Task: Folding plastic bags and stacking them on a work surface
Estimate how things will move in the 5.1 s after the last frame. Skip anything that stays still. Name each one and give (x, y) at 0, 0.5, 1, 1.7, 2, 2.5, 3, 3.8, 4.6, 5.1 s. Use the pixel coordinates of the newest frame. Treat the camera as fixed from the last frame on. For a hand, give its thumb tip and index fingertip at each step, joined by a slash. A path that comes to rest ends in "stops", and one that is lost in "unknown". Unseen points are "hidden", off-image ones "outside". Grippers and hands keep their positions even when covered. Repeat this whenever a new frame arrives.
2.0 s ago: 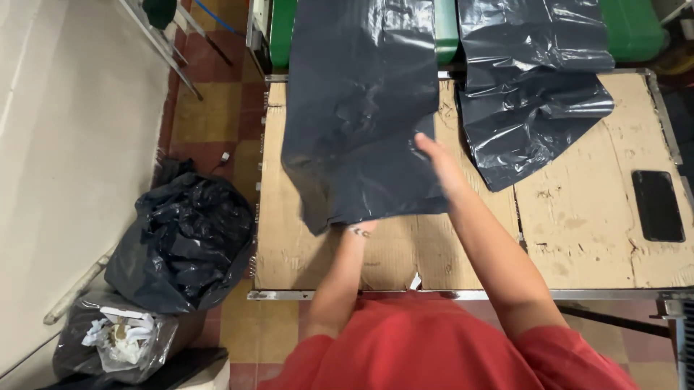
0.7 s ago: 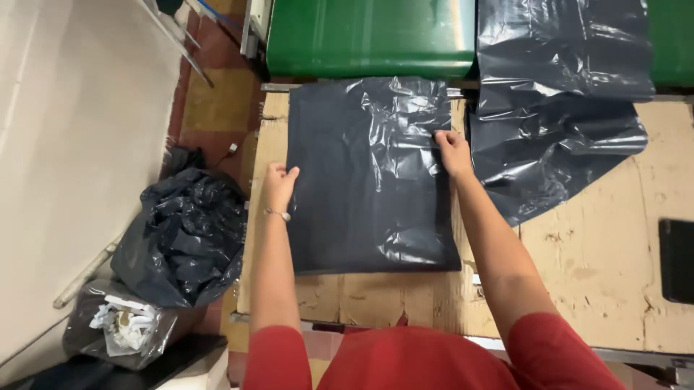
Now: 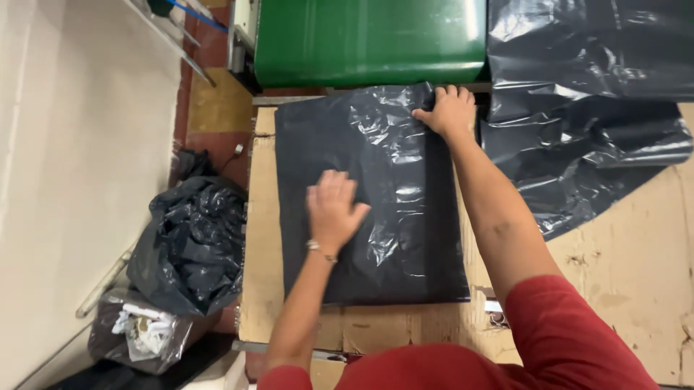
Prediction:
black plastic bag: (371, 197) (367, 191) (366, 193) (358, 264) (352, 264) (362, 263) (379, 275) (346, 274) stops
black plastic bag: (586, 97) (586, 97) (586, 97) (586, 97) (586, 97) (586, 97) (586, 97) (597, 120) (615, 212) (610, 270)
left hand: (361, 206)/(349, 183) (365, 201)/(354, 184) (326, 190)/(337, 188) (306, 213)/(279, 198) (370, 256)/(357, 222) (329, 325)/(320, 323) (324, 257)/(322, 252) (481, 185)/(456, 196) (461, 246)/(444, 232) (471, 293)/(457, 278)
right hand: (416, 113)/(438, 90) (426, 123)/(448, 96) (416, 120)/(429, 101) (436, 288)/(423, 272) (346, 259)/(354, 223) (345, 328)/(337, 298) (413, 299)/(407, 294) (668, 148)/(693, 140) (677, 272)/(689, 255) (678, 334)/(680, 323)

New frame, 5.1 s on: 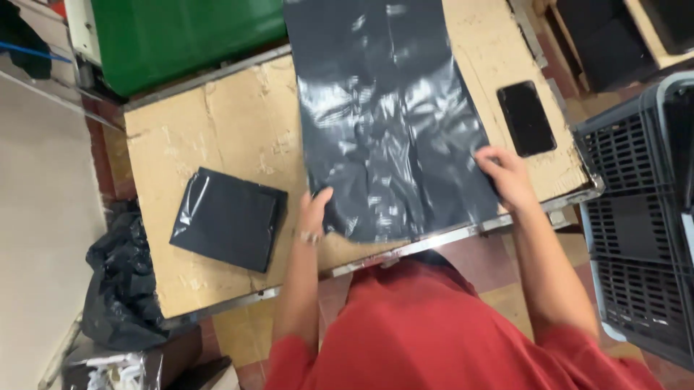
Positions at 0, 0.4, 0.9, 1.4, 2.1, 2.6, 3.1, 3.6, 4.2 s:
black plastic bag: (385, 119) (410, 167) (373, 103) (379, 76) (381, 73) (386, 129) (389, 139) (436, 139) (440, 144)
left hand: (332, 193)/(324, 190) (301, 273)/(263, 230) (298, 138)/(290, 142) (389, 115)/(371, 94) (330, 92)/(350, 91) (304, 120)/(303, 118) (367, 210)/(361, 212) (382, 122)/(392, 146) (423, 131)/(415, 126)
right hand: (482, 161)/(480, 153) (619, 250)/(618, 235) (420, 49)/(424, 48) (416, 38)/(443, 17) (419, 21)/outside (464, 169)/(451, 162) (389, 202)/(375, 173) (458, 204)/(453, 206) (478, 174)/(473, 178)

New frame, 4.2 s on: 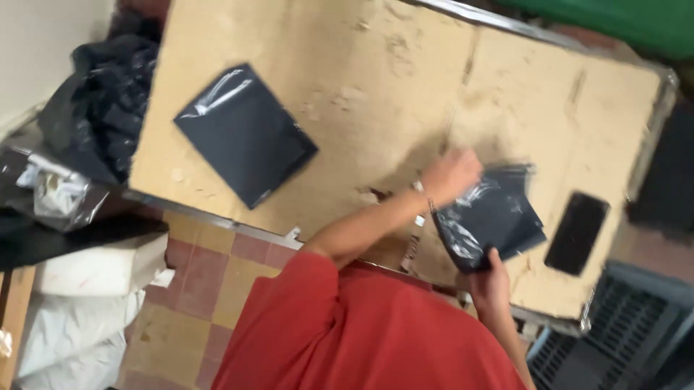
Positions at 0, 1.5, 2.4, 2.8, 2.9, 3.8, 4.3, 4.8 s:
black plastic bag: (246, 134) hidden hidden (501, 343) outside hidden hidden hidden
black plastic bag: (490, 214) (218, 121) (252, 160) outside outside outside outside hidden
left hand: (480, 181)/(475, 170) (194, 89)/(198, 93) (243, 137)/(248, 109) (563, 352)/(612, 281) outside/(635, 347) outside (515, 327)/(523, 322) outside
right hand: (493, 248)/(485, 246) (286, 148)/(295, 137) (287, 173)/(338, 132) (542, 376)/(557, 378) outside outside outside (483, 59)/(473, 54)

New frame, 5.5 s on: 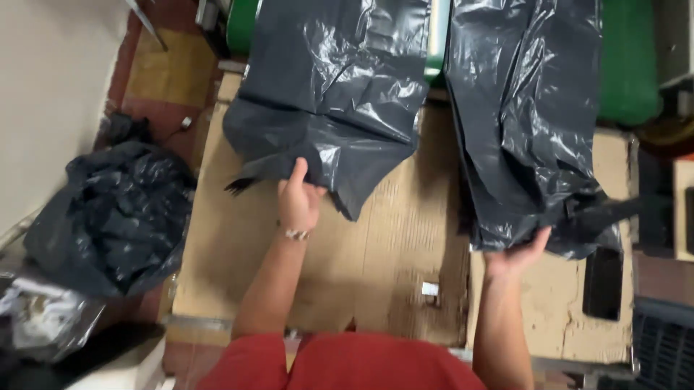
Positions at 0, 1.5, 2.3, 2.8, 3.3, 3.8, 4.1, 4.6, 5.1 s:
black plastic bag: (331, 92) (333, 228) (318, 244) (313, 265) outside (304, 195) (322, 175) (322, 166) (314, 221)
black plastic bag: (526, 119) (506, 188) stops
left hand: (301, 162)/(303, 182) (300, 290)/(309, 279) (305, 327)/(309, 318) (310, 353)/(298, 307) outside (139, 114)/(192, 126) (245, 173)/(234, 179) (332, 198)/(324, 175) (206, 157)/(243, 158)
right hand: (541, 219)/(520, 201) (387, 297)/(393, 285) (388, 286)/(392, 287) (387, 295)/(406, 265) outside (399, 149)/(407, 149) (388, 123)/(397, 123) (370, 98)/(380, 90) (377, 259)/(375, 258)

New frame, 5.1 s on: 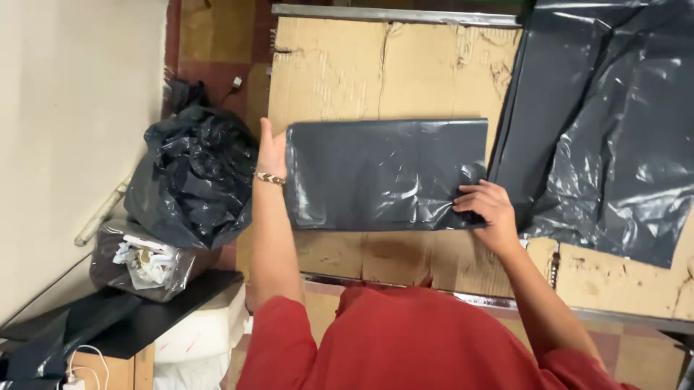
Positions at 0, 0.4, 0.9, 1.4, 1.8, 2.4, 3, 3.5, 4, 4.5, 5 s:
black plastic bag: (386, 174) (383, 184) (387, 177) (392, 200) (391, 202) (357, 193) stops
black plastic bag: (602, 125) (602, 125) (602, 125) (602, 125) (602, 125) (549, 106) (554, 115) (567, 121) (530, 132) (575, 235) (570, 109)
left hand: (268, 114)/(302, 112) (387, 167)/(376, 136) (334, 233)/(327, 219) (324, 175)/(336, 183) (345, 181)/(330, 174) (579, 188)/(583, 183) (628, 249)/(621, 200) (631, 330)/(623, 312) (449, 162)/(469, 163) (576, 383)/(532, 380) (529, 54)/(524, 50)
right hand: (456, 211)/(454, 210) (376, 193)/(383, 153) (386, 220)/(380, 184) (410, 246)/(406, 242) (450, 246)/(438, 246) outside outside outside (640, 226)/(636, 225) outside outside

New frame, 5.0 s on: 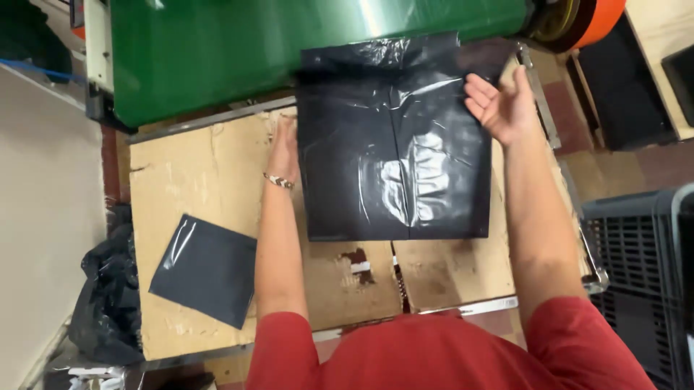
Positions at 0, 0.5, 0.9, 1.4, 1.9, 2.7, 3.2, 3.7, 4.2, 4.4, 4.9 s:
black plastic bag: (396, 141) (394, 133) (385, 173) (385, 184) (385, 186) (383, 169) (387, 174) (390, 217) (399, 229) (399, 223) (410, 226)
left hand: (282, 126)/(295, 120) (331, 222)/(318, 220) (323, 262)/(319, 264) (325, 261)/(319, 269) (325, 261)/(319, 268) (377, 250)/(365, 223) (426, 213)/(420, 179) (298, 183)/(329, 175) (355, 295)/(346, 268) (357, 285)/(355, 284) (353, 199)/(376, 227)
right hand: (518, 70)/(497, 82) (463, 220)/(482, 219) (497, 252)/(500, 250) (485, 255)/(497, 250) (483, 250)/(491, 248) (399, 235)/(395, 209) (418, 114)/(418, 68) (451, 210)/(447, 207) (435, 281)/(424, 249) (381, 290)/(371, 262) (442, 271)/(435, 271)

